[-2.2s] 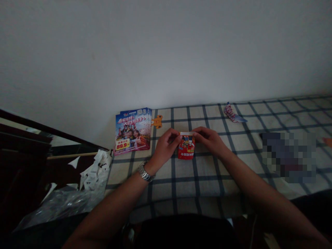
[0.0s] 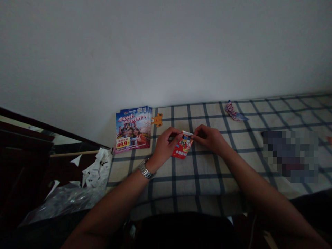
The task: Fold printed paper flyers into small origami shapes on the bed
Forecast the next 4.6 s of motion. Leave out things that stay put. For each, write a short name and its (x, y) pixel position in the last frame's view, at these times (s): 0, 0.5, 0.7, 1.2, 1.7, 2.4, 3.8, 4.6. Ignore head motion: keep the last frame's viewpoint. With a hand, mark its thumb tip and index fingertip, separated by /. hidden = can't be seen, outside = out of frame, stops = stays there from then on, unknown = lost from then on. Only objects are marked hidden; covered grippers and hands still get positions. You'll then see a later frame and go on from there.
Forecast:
right hand: (191, 137)/(195, 136) (194, 134)/(193, 134) (194, 133)/(194, 135) (194, 133)/(194, 135) (192, 135)/(194, 137) (190, 136)/(191, 137) (190, 136)/(191, 136) (192, 134)/(188, 135)

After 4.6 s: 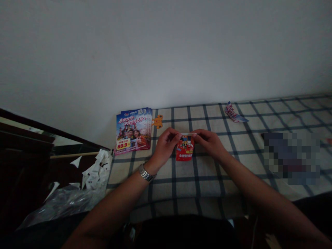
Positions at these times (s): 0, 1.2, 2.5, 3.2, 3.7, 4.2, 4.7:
small red printed flyer: (185, 147) (186, 147) (188, 153) (188, 155) (187, 150) (188, 150) (188, 158)
left hand: (181, 135)/(178, 138) (181, 135)/(177, 138) (184, 139)/(183, 138) (187, 140)/(184, 141) (182, 136)/(180, 137) (182, 136)/(181, 138) (188, 142)/(186, 145)
right hand: (192, 136)/(189, 136) (192, 135)/(190, 140) (191, 140)/(192, 147) (191, 138)/(190, 143) (190, 139)/(189, 145) (190, 140)/(189, 146) (188, 147)/(189, 153)

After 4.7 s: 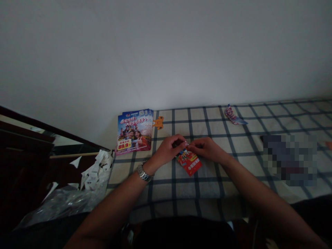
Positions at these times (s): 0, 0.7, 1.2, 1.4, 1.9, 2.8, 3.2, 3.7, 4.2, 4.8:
small red printed flyer: (188, 159) (189, 157) (189, 156) (188, 154) (188, 154) (186, 153) (186, 152) (184, 151) stops
left hand: (188, 144)/(186, 146) (186, 141)/(184, 144) (187, 143)/(185, 145) (185, 141)/(184, 144) (186, 140)/(184, 143) (185, 141)/(184, 143) (185, 141)/(184, 143) (183, 139)/(183, 141) (187, 144)/(185, 145) (185, 141)/(183, 142)

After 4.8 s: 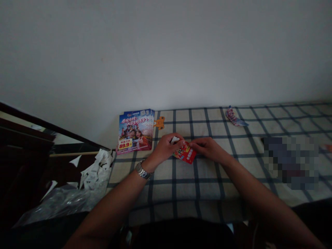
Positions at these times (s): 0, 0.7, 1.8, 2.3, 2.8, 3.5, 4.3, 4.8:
small red printed flyer: (184, 151) (182, 149) (186, 150) (186, 148) (186, 147) (188, 143) (188, 138) (188, 140)
left hand: (186, 142)/(184, 143) (185, 140)/(182, 141) (187, 142)/(186, 143) (183, 137)/(185, 140) (182, 136)/(185, 139) (189, 153)/(191, 138) (181, 140)/(184, 134) (183, 141)/(185, 132)
right hand: (190, 145)/(188, 151) (191, 144)/(189, 150) (190, 144)/(188, 146) (191, 142)/(190, 144) (192, 141)/(190, 143) (195, 136)/(193, 136) (202, 130)/(194, 135) (195, 137)/(195, 138)

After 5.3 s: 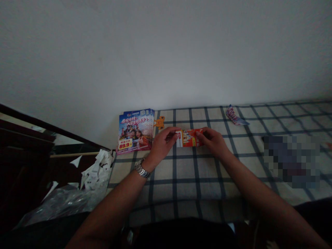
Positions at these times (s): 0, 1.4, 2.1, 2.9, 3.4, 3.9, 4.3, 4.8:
left hand: (178, 135)/(180, 130) (176, 134)/(178, 131) (176, 136)/(176, 134) (187, 152)/(191, 143) (190, 156)/(193, 143) (191, 158)/(195, 148) (191, 159)/(195, 150) (191, 159)/(195, 151)
right hand: (196, 133)/(197, 137) (195, 137)/(194, 129) (193, 141)/(190, 139) (195, 140)/(189, 136) (195, 141)/(189, 137) (195, 140)/(193, 139) (194, 137)/(193, 137) (193, 129)/(193, 130)

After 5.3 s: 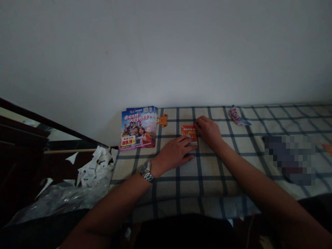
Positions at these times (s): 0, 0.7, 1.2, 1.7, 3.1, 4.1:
small red printed flyer: (189, 136) (185, 133) (183, 131) (184, 132) (185, 131) (187, 129)
left hand: (194, 157)/(199, 148) (189, 151)/(194, 144) (186, 148)/(192, 141) (182, 143)/(185, 140) (184, 141)/(182, 119) (179, 140)/(192, 135)
right hand: (196, 124)/(195, 126) (194, 132)/(193, 131) (193, 138)/(189, 135) (193, 139)/(190, 136) (194, 139)/(188, 129) (202, 136)/(196, 130)

